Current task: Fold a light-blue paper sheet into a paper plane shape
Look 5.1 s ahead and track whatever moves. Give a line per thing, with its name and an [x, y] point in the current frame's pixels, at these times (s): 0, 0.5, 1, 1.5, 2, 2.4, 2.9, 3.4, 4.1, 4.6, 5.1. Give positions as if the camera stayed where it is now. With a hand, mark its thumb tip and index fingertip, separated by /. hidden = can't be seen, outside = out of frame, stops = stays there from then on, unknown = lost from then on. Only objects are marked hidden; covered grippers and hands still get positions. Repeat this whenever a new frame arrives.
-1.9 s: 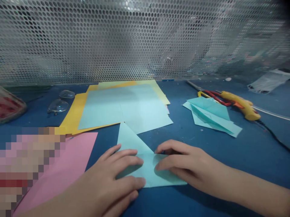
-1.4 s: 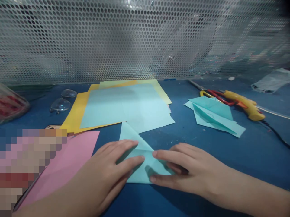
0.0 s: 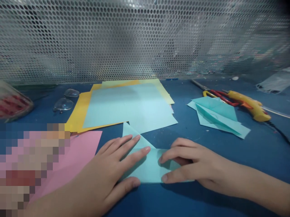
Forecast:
left hand: [145, 185]/[149, 149] [132, 170]/[151, 157] [129, 171]/[153, 157] [132, 170]/[154, 158] [129, 171]/[152, 155] [128, 171]/[151, 156] [135, 170]/[149, 153] [127, 159]/[140, 141] [124, 162]/[138, 143] [121, 159]/[139, 142] [117, 177]/[142, 154]
right hand: [179, 159]/[164, 182] [180, 159]/[161, 177] [179, 161]/[159, 160] [180, 190]/[165, 184] [176, 175]/[162, 190] [183, 170]/[162, 188] [177, 183]/[153, 187] [172, 193]/[147, 187] [147, 204]/[126, 183] [143, 200]/[125, 189] [139, 195]/[127, 188]

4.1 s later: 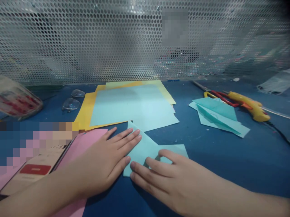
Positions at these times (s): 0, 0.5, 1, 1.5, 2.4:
left hand: [130, 157]/[143, 140] [127, 154]/[143, 139] [123, 171]/[146, 150] [125, 169]/[149, 153] [127, 169]/[149, 154]
right hand: [153, 191]/[132, 175] [148, 189]/[131, 181] [145, 185]/[133, 180] [183, 188]/[159, 180] [229, 184]/[191, 181]

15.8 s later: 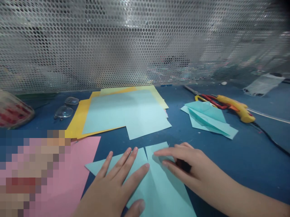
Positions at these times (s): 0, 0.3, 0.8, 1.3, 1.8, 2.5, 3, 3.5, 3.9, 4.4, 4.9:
light-blue folded paper sheet: [127, 174] [127, 174] [127, 173] [128, 173] [128, 170] [128, 169] [128, 169] [127, 165] stops
light-blue paper strip: [169, 180] [170, 180] [171, 181] [172, 186] [168, 172] [169, 173] [170, 177] [166, 172] stops
left hand: [140, 199]/[147, 167] [140, 199]/[151, 168] [143, 202]/[154, 175] [147, 209]/[154, 187] [135, 197]/[152, 177] [132, 198]/[155, 186] outside/[156, 183] [133, 190]/[155, 185] [148, 210]/[160, 185] [144, 207]/[160, 196] outside/[166, 210]
right hand: [165, 158]/[151, 156] [167, 160]/[152, 162] [163, 169]/[152, 165] [167, 174]/[155, 169] [169, 173]/[153, 163] [170, 175]/[155, 165] [169, 183]/[154, 173] [171, 179]/[156, 167] [172, 178]/[158, 170] [179, 202]/[157, 172] [181, 200]/[158, 171]

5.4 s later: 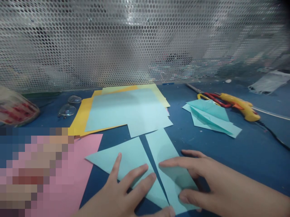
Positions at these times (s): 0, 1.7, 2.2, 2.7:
light-blue paper strip: [169, 170] [189, 136] [188, 136] hidden
light-blue paper plane: [208, 118] [208, 118] [201, 114] [182, 129]
right hand: [181, 194]/[158, 168] [195, 130]/[187, 125] [205, 117]/[191, 109] [173, 141]/[179, 119]

